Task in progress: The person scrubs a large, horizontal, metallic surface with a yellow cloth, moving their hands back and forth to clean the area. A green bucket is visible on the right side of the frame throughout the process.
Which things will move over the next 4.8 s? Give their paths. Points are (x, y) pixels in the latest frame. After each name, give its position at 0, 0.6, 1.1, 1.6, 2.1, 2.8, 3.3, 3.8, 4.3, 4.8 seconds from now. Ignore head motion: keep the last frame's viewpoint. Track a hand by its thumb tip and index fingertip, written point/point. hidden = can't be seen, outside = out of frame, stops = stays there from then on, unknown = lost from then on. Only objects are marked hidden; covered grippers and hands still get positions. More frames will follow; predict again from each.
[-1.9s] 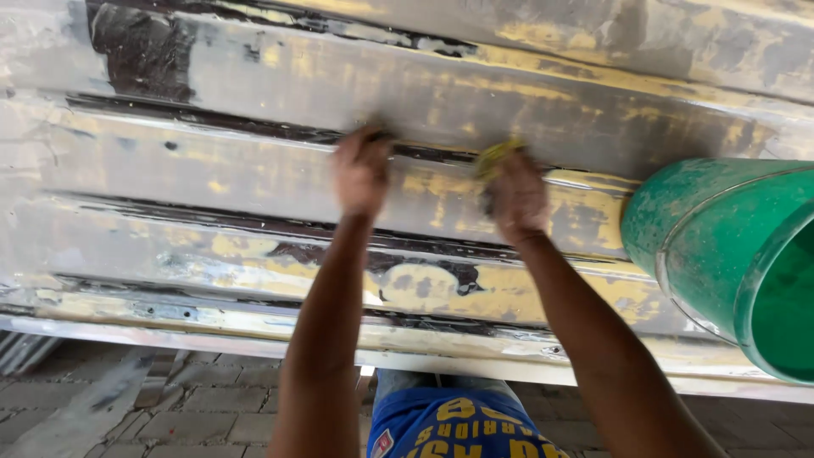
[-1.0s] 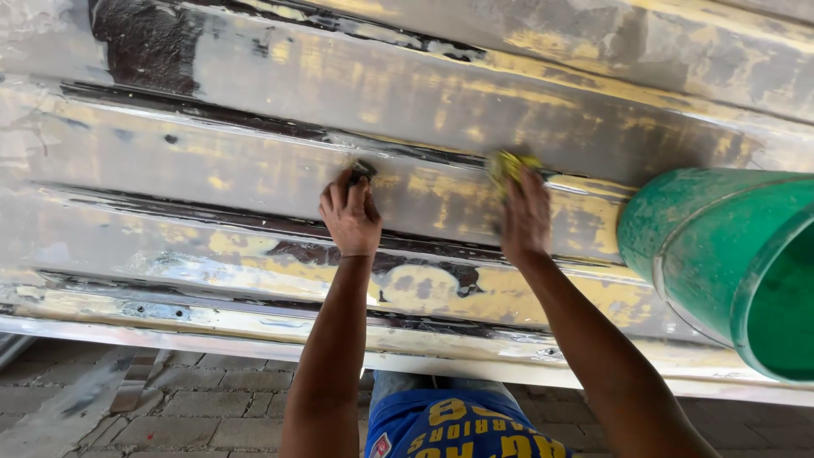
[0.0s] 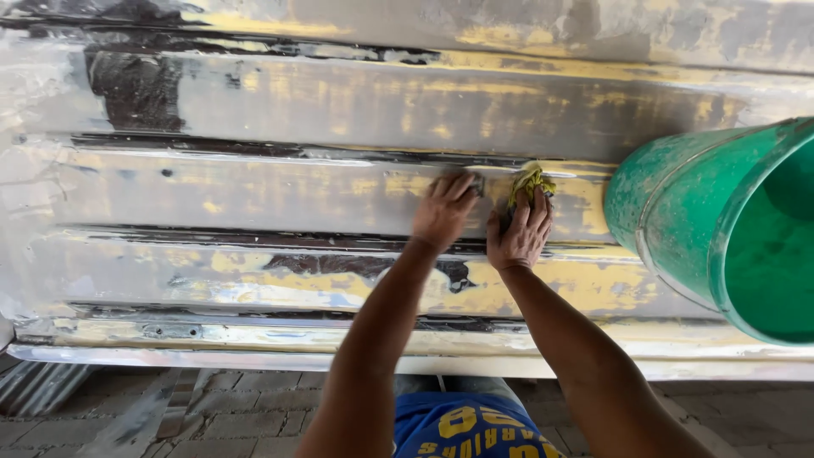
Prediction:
yellow and dark cloth: (529, 186) (532, 182) (533, 187) (532, 183) (537, 186) (536, 185) (532, 186) (530, 187) (532, 187) (538, 110)
small dark sanding pad: (474, 184) (470, 180) (490, 185) (399, 166) (342, 170) (468, 166) (430, 139) (380, 123) (365, 122) (345, 142)
left hand: (468, 199)/(472, 194) (462, 197)/(466, 186) (488, 204)/(489, 198) (401, 186)/(416, 170) (347, 181)/(351, 170) (456, 179)/(461, 165) (428, 158)/(437, 151) (381, 144)/(385, 127) (359, 138)/(355, 117) (345, 161)/(349, 150)
right hand: (494, 214)/(523, 189) (494, 213)/(523, 189) (496, 214)/(526, 189) (497, 213)/(527, 189) (498, 216)/(527, 190) (498, 216)/(527, 191) (496, 218)/(525, 192) (495, 217)/(523, 191) (496, 218)/(524, 191) (517, 117)/(543, 97)

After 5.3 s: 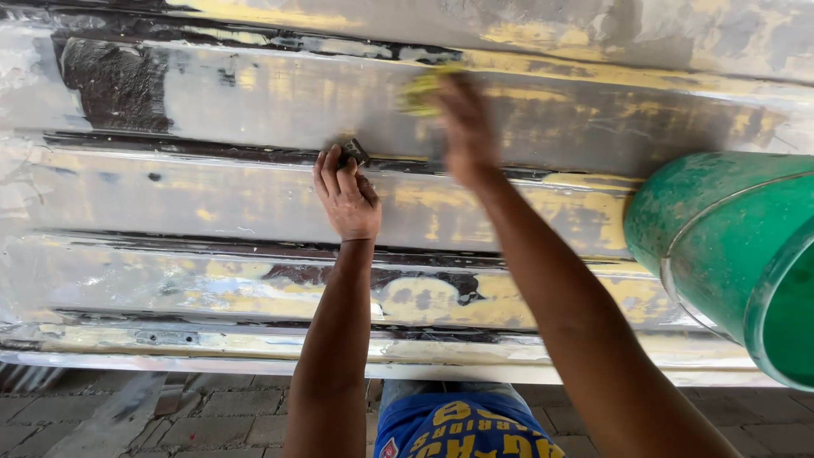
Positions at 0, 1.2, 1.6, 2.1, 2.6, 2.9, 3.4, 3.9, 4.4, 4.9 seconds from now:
yellow and dark cloth: (430, 92) (489, 168) (478, 176) (472, 176) (472, 177) (477, 176) stops
small dark sanding pad: (350, 151) (468, 145) (306, 133) (260, 136) (262, 137) (447, 147) (423, 135) (355, 124) (301, 129) (282, 120)
left hand: (356, 172)/(353, 161) (454, 156)/(465, 147) (310, 148)/(316, 145) (256, 144)/(269, 145) (254, 154)/(260, 151) (437, 156)/(443, 154) (419, 151)/(431, 148) (357, 144)/(356, 128) (297, 150)/(307, 141) (286, 144)/(292, 132)
right hand: (445, 114)/(424, 96) (459, 207)/(482, 176) (459, 218)/(471, 184) stops

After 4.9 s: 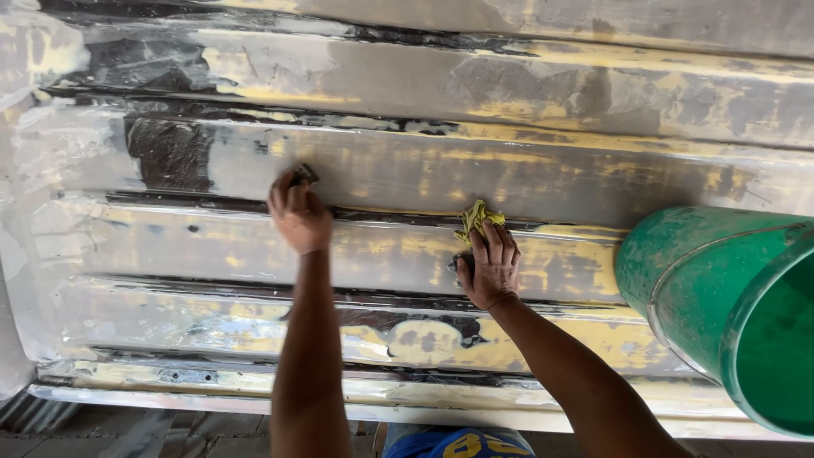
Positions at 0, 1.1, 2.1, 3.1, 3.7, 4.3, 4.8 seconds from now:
yellow and dark cloth: (478, 220) (478, 223) (477, 224) hidden (500, 241) (485, 221) (457, 169)
small dark sanding pad: (304, 174) (342, 146) (410, 149) (524, 187) (521, 189) (540, 190) (595, 201)
green plastic bucket: (726, 307) (726, 307) (726, 307) (726, 307) (726, 307) (726, 307) (772, 299)
left hand: (306, 195)/(312, 184) (347, 163)/(350, 152) (408, 170)/(416, 155) (508, 195)/(527, 196) (506, 207)/(513, 199) (491, 245)/(493, 219) (466, 188)/(461, 171)
right hand: (461, 260)/(473, 230) (461, 264)/(473, 232) (459, 262)/(471, 231) (457, 266)/(474, 233) (486, 273)/(497, 246) (538, 200)/(540, 194) (596, 216)/(594, 209)

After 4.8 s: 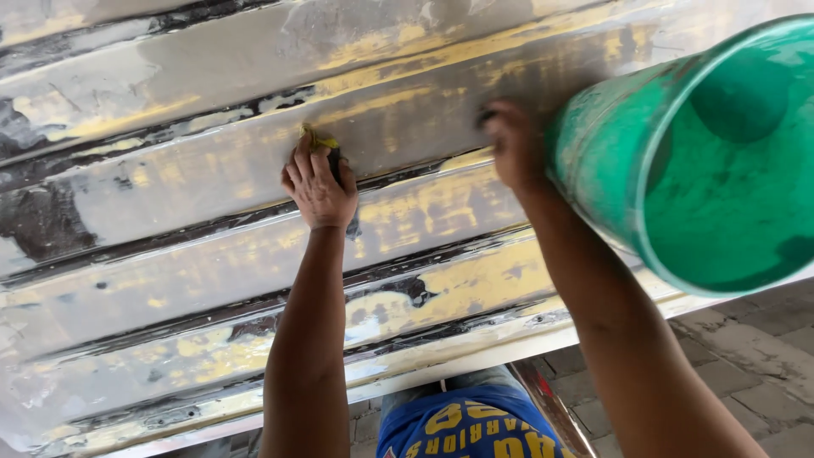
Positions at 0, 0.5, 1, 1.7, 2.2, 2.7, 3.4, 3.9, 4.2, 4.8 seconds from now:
yellow and dark cloth: (322, 148) (323, 138) (358, 123) stops
small dark sanding pad: (487, 118) (538, 92) (528, 96) (507, 105) (542, 78) (490, 77) (508, 51) (511, 45) (393, 90) (383, 108)
green plastic bucket: (693, 158) (721, 112) stops
left hand: (342, 162)/(327, 148) (347, 150)/(329, 140) (379, 137)/(365, 119) stops
right hand: (495, 134)/(488, 128) (540, 114)/(540, 104) (528, 111)/(527, 106) (501, 124)/(497, 120) (530, 95)/(530, 92) (483, 100)/(484, 89) (503, 69)/(501, 67) (505, 62)/(504, 56) (396, 115)/(398, 108) (398, 124)/(398, 114)

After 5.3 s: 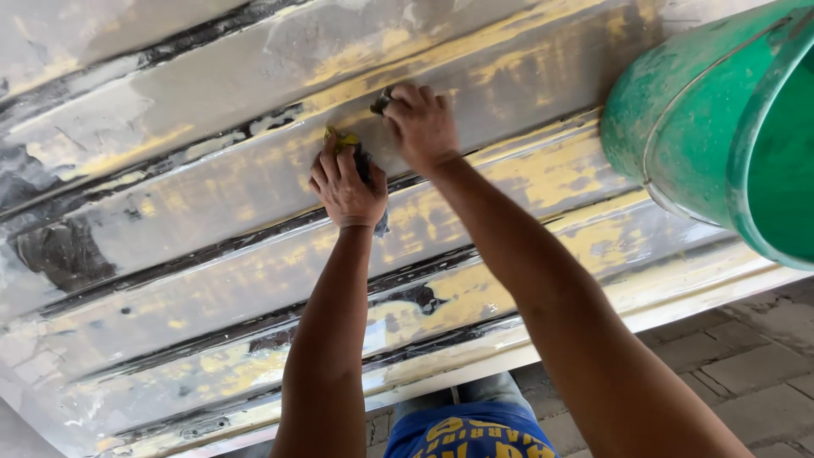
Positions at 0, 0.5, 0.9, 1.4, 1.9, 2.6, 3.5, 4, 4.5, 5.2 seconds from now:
yellow and dark cloth: (345, 145) (343, 142) (344, 143) (345, 144) (344, 144) (343, 144) (341, 146) (342, 145) (339, 145) (345, 128)
small dark sanding pad: (383, 102) (358, 107) (432, 78) (445, 148) (438, 151) (490, 122) (412, 157) (438, 126) (521, 46) (463, 181)
left hand: (370, 164)/(351, 144) (370, 163)/(349, 144) (369, 164)/(349, 142) (370, 163)/(351, 142) (370, 163)/(350, 143) (368, 166)/(349, 141) (365, 164)/(346, 143) (366, 163)/(347, 145) (364, 165)/(345, 146) (385, 153)/(345, 130)
right hand: (393, 115)/(396, 113) (368, 123)/(369, 116) (442, 100)/(433, 84) (455, 157)/(451, 159) (452, 161)/(442, 163) (494, 136)/(491, 128) (426, 171)/(414, 169) (453, 142)/(442, 132) (514, 64)/(512, 56) (464, 206)/(467, 182)

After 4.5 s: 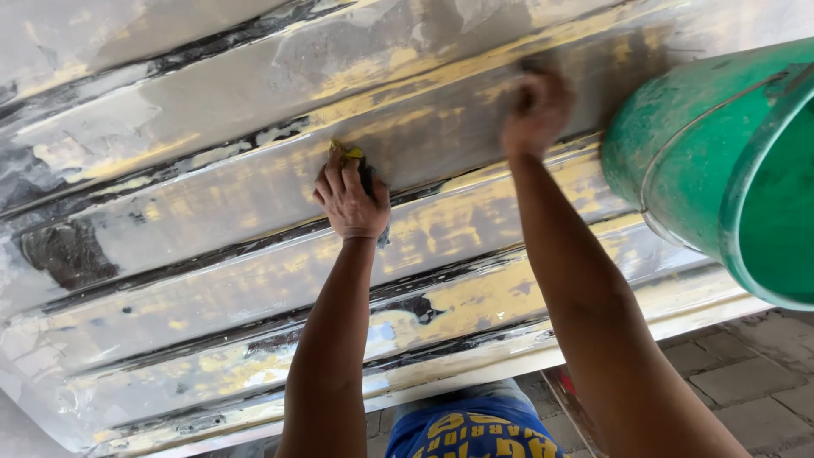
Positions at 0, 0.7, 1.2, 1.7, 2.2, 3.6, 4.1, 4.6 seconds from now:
yellow and dark cloth: (350, 158) (356, 141) (534, 89) (239, 160) (389, 148) (242, 242) stops
small dark sanding pad: (530, 67) (470, 196) (470, 198) (469, 199) (461, 201) (291, 183) (277, 198) (291, 181)
left hand: (373, 177)/(355, 158) (394, 167)/(356, 143) (526, 140)/(541, 102) (280, 176)/(244, 163) (404, 190)/(397, 157) (299, 246)/(259, 236) stops
right hand: (522, 84)/(521, 76) (471, 220)/(474, 198) (473, 230)/(479, 200) (470, 223)/(473, 201) (466, 224)/(465, 206) (314, 188)/(308, 189) (304, 194)/(288, 197) (308, 191)/(294, 191)

